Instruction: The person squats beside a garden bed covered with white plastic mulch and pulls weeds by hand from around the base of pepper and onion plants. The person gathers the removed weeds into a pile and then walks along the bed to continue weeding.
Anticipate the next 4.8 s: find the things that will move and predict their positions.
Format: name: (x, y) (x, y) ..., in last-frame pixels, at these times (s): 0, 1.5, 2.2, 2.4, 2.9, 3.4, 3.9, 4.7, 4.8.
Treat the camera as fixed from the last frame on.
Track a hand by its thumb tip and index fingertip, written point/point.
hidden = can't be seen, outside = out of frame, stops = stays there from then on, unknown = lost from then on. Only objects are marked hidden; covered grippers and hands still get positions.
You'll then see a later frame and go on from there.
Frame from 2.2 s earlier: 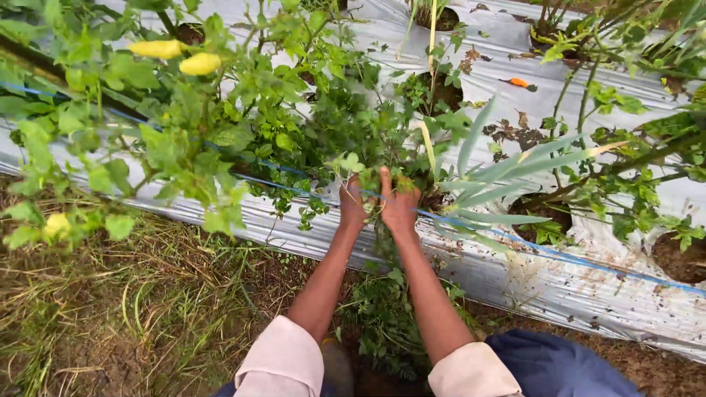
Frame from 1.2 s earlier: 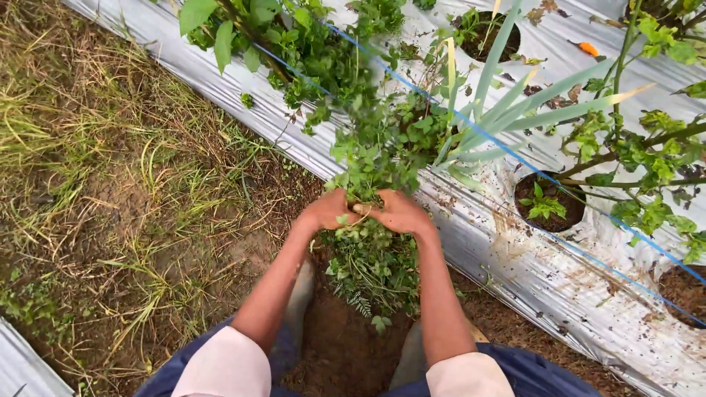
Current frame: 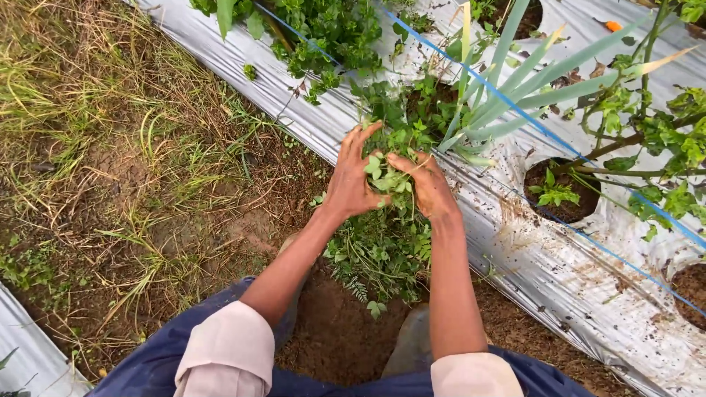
large bunch of leafy weeds: (388, 160) (368, 150) (382, 160) (366, 169) (372, 157) (387, 156) (379, 153) (380, 226) (381, 235)
left hand: (400, 196)/(393, 157) (386, 161)/(340, 144) (361, 187)/(354, 181) (352, 195)/(345, 178) (380, 166)/(381, 142) (399, 161)/(373, 124) (410, 172)/(399, 148) (415, 256)/(397, 219) (405, 247)/(391, 224)
right hand: (391, 163)/(407, 156) (402, 170)/(395, 165) (408, 167)/(395, 152) (377, 164)/(368, 145) (386, 155)/(387, 139) (371, 184)/(391, 165) (395, 183)/(383, 186) (396, 180)/(400, 167) (403, 173)/(401, 162)

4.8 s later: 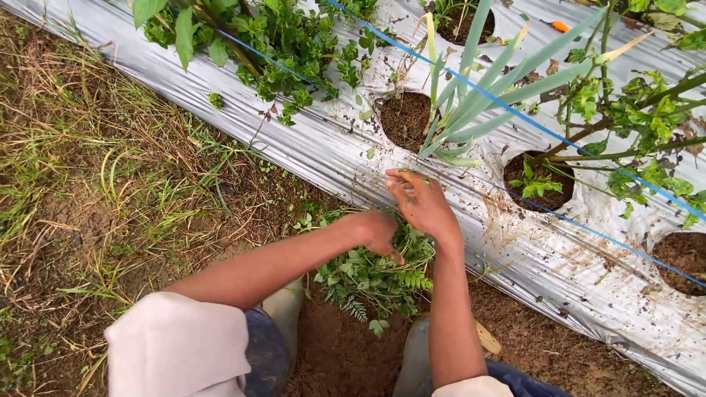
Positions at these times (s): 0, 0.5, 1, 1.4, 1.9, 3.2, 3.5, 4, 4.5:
left hand: (402, 260)/(383, 238) (358, 130)/(359, 120) (369, 90)/(372, 65) (365, 83)/(376, 77) (356, 87)/(365, 71) (352, 221)/(372, 225) (344, 221)/(365, 232) (356, 133)/(363, 125) (371, 83)/(376, 72)
right hand: (392, 186)/(388, 176) (379, 134)/(377, 124) (393, 58)/(407, 49) (409, 67)/(408, 61) (376, 109)/(377, 96) (379, 116)/(378, 108) (366, 109)/(370, 105) (388, 60)/(402, 54) (407, 46)/(408, 39)

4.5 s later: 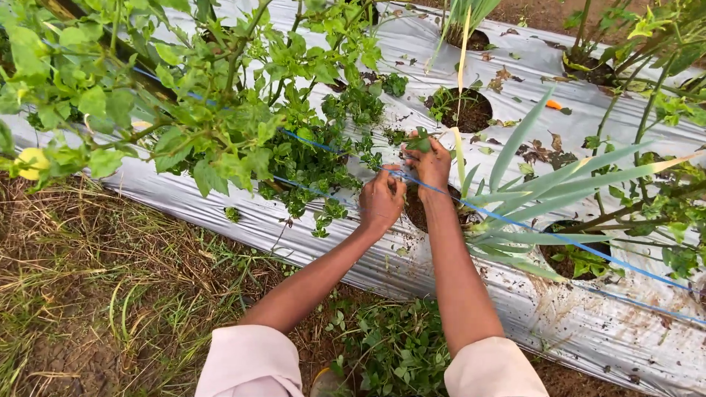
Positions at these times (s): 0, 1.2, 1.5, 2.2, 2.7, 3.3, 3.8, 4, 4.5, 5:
small dark green weed clump: (394, 84) (394, 84) (394, 84) (394, 84) (378, 87) (387, 87) (373, 97) (375, 99) (378, 108) (377, 113)
left hand: (396, 180)/(399, 170) (381, 152)/(375, 143) (357, 143)/(349, 137) (340, 109)/(349, 113) (365, 124)/(354, 126) (365, 131)/(362, 142) (360, 134)/(356, 114) (358, 132)/(355, 110) (362, 142)/(352, 122) (376, 134)/(363, 134)
right hand: (419, 139)/(417, 131) (408, 148)/(417, 146) (385, 150)/(383, 130) (350, 110)/(372, 88) (350, 114)/(361, 102) (418, 82)/(415, 80) (392, 91)/(392, 100) (390, 111)/(392, 107) (379, 117)/(384, 109) (382, 100)/(382, 95)

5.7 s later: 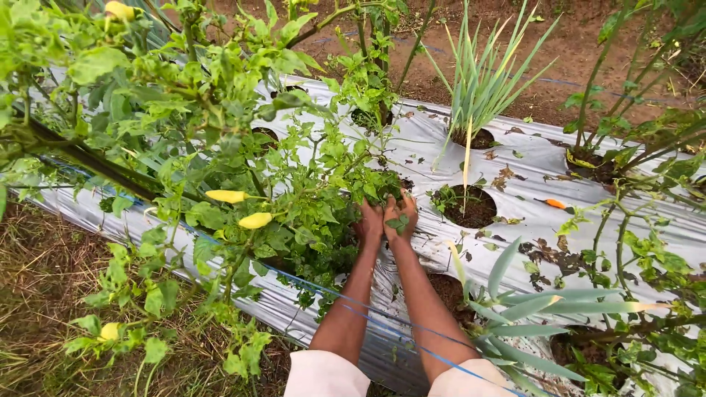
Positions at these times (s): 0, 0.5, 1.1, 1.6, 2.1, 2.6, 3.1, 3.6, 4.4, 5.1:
small dark green weed clump: (383, 185) (384, 178) (397, 188) (397, 210) (400, 333) outside hidden hidden hidden hidden
left hand: (382, 211)/(370, 203) (378, 188)/(365, 188) (390, 206)/(372, 183) (389, 243)/(382, 221) (391, 360)/(393, 332) outside (398, 278)/(398, 253) (421, 193)/(395, 164) (435, 212)/(448, 186) (453, 199)/(463, 201)
right hand: (387, 198)/(399, 188) (398, 191)/(405, 184) (400, 198)/(403, 191) (403, 223)/(406, 214) (413, 363)/(412, 344) outside/(453, 396) (425, 340)/(420, 333) (426, 354)/(419, 345) (421, 344)/(420, 352) (418, 344)/(419, 337)

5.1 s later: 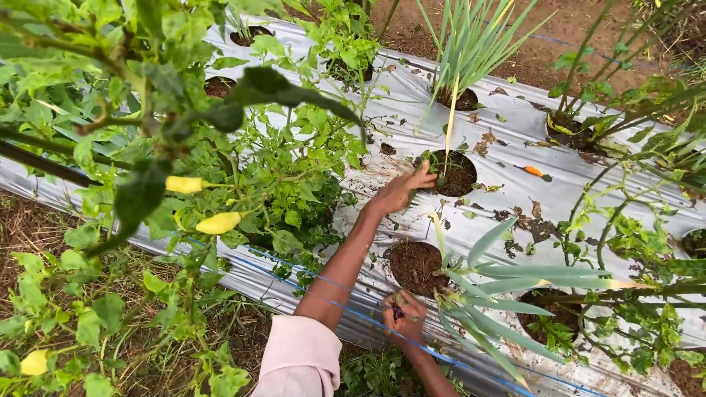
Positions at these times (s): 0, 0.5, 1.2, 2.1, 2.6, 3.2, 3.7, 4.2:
small green weed sprigs: (427, 163) (427, 163) (427, 163) (436, 158) hidden hidden (449, 174) (435, 193)
left hand: (425, 165)/(434, 166) (434, 219)/(455, 207) (442, 192)/(445, 169) (445, 173)/(450, 156) (457, 166)/(460, 175) (433, 161)/(435, 144) (454, 176)/(455, 167) (447, 194)/(446, 188)

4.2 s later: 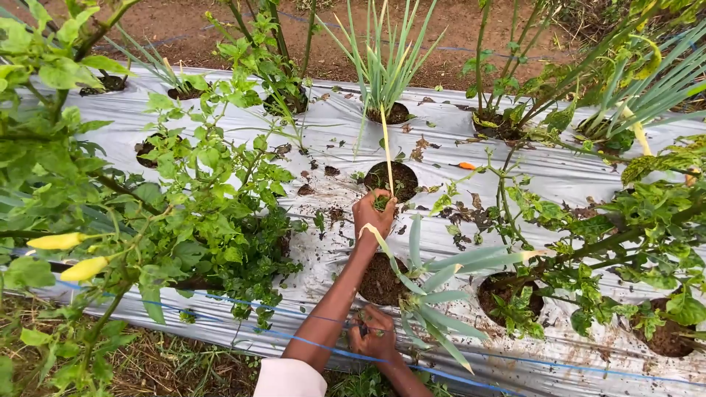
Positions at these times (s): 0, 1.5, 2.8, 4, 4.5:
small green weed sprigs: (381, 203) (374, 211) (374, 217) (342, 209) (351, 218)
left hand: (392, 202)/(390, 197) (374, 223)/(376, 219) (371, 223)/(374, 212) (343, 223)/(345, 207) (342, 221)/(344, 206)
right hand: (353, 321)/(354, 322) (376, 218)/(381, 214) (381, 221)/(378, 210) (368, 187)/(369, 182) (372, 198)/(374, 201)

